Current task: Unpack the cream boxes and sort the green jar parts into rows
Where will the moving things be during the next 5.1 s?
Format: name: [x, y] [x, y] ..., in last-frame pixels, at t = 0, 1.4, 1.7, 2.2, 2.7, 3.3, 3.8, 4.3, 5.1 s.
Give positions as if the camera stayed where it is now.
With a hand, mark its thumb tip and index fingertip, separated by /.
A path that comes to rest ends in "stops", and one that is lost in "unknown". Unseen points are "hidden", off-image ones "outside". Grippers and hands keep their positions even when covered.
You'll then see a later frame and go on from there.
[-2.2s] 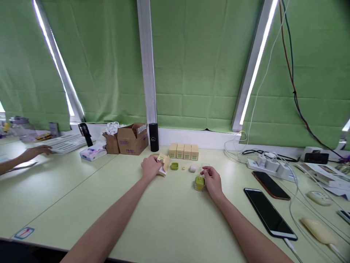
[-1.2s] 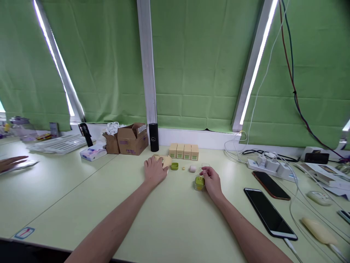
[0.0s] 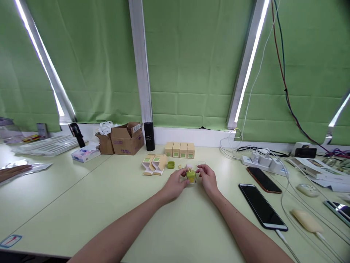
green jar part: [191, 175] [186, 170] [187, 170] [186, 172] [186, 173] [178, 165] [180, 169] stops
clear plastic jar cover: [191, 179] [189, 172] [189, 172] [187, 175] [188, 176] [193, 168] [215, 162] [211, 165] [213, 167]
left hand: [189, 181]/[190, 170] [183, 168]/[183, 166] [183, 168]/[182, 167] [181, 168]/[181, 169] [181, 170]/[181, 172] [175, 161]/[173, 165] [177, 164]/[174, 169] stops
right hand: [199, 167]/[198, 167] [189, 173]/[191, 165] [188, 174]/[191, 164] [185, 180]/[188, 166] [187, 179]/[189, 166] [194, 173]/[194, 161] [216, 166]/[214, 159] [212, 169]/[208, 157] [208, 167]/[204, 156]

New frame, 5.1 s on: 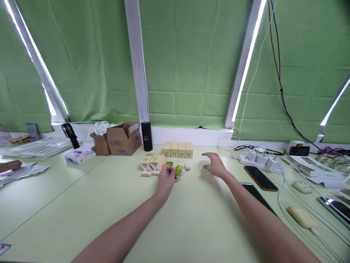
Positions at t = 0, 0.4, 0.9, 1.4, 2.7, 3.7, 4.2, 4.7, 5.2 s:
green jar part: [179, 170] [183, 173] [183, 175] [185, 173] [189, 171] [184, 174] [183, 175] [185, 174] [185, 172]
white rounded jar insert: [183, 172] [187, 174] [187, 174] [189, 173] [193, 172] [187, 175] [187, 175] [190, 173] [189, 172]
left hand: [178, 165]/[174, 170] [182, 170]/[177, 174] [182, 175]/[178, 176] [181, 167]/[179, 174] [182, 169]/[180, 168] [187, 178]/[188, 169] [185, 176]/[189, 171] [187, 180]/[188, 168] [192, 174]/[190, 169]
right hand: [206, 166]/[202, 155] [193, 180]/[187, 168] [191, 180]/[186, 170] [191, 177]/[187, 170] [190, 173]/[193, 169] [190, 179]/[183, 169] [190, 178]/[183, 169] [190, 177]/[188, 170] [189, 173]/[188, 170]

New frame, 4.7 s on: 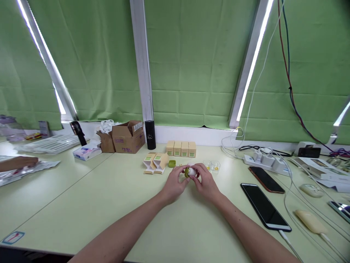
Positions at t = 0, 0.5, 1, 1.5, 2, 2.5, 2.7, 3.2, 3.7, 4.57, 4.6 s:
green jar part: [187, 172] [187, 170] [189, 172] [182, 166] stops
white rounded jar insert: [192, 172] [192, 170] [194, 168] [206, 162] [204, 163] [201, 159] [198, 162] [198, 165] [198, 165] [194, 165] [194, 165]
left hand: [189, 179]/[190, 167] [194, 173]/[192, 168] [192, 173]/[190, 169] [184, 167]/[180, 162] [184, 167]/[180, 162] [181, 166]/[178, 162] stops
right hand: [193, 175]/[190, 169] [192, 172]/[191, 169] [195, 167]/[194, 165] [209, 160]/[205, 162] [202, 165]/[204, 159] [204, 163]/[200, 155] [203, 165]/[197, 158] [203, 166]/[198, 160] [201, 167]/[197, 161] [195, 167]/[192, 163] [195, 167]/[192, 164]

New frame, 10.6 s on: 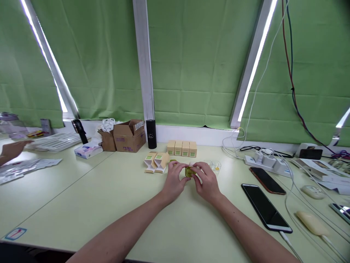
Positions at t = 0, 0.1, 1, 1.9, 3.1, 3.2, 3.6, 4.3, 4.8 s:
green jar part: [189, 172] [189, 172] [191, 173] [190, 172] [173, 161] [173, 160] [175, 158] [176, 160] [171, 151]
small yellow jar piece: hidden hidden hidden [190, 172] hidden hidden [186, 166] hidden hidden
left hand: [188, 177]/[190, 167] [189, 177]/[190, 168] [189, 177]/[193, 168] [187, 176]/[190, 167] [175, 163]/[173, 157] [175, 162]/[173, 159] [175, 159]/[173, 163] [173, 158]/[174, 164] [171, 156]/[171, 156]
right hand: [195, 175]/[188, 169] [196, 174]/[189, 171] [196, 173]/[192, 177] [195, 173]/[192, 177] [190, 163]/[187, 164] [189, 164]/[186, 165] [191, 166]/[187, 167] [187, 173]/[183, 173] [185, 173]/[181, 172]

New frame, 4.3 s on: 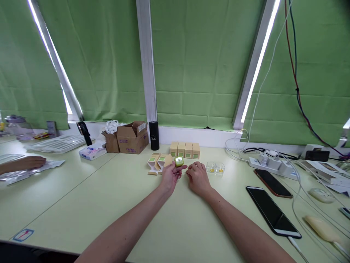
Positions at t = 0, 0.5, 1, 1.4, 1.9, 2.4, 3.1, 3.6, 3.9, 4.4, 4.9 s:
green jar part: [179, 161] [175, 153] [185, 160] [182, 163] stops
left hand: [176, 159]/[178, 165] [175, 157]/[175, 158] [183, 164]/[183, 166] [181, 165]/[180, 168] [180, 168]/[182, 161] [167, 167]/[172, 157] [173, 166]/[176, 161] [166, 166]/[171, 159] [165, 167]/[170, 159] [165, 164]/[168, 156] [163, 166]/[168, 157]
right hand: [190, 175]/[186, 175] [188, 175]/[184, 174] [194, 169]/[189, 169] [196, 167]/[193, 167] [199, 165]/[195, 166] [197, 166]/[193, 166] [188, 175]/[182, 169] [194, 171]/[188, 165] [193, 170]/[188, 165] [193, 169]/[188, 165] [195, 168]/[190, 163]

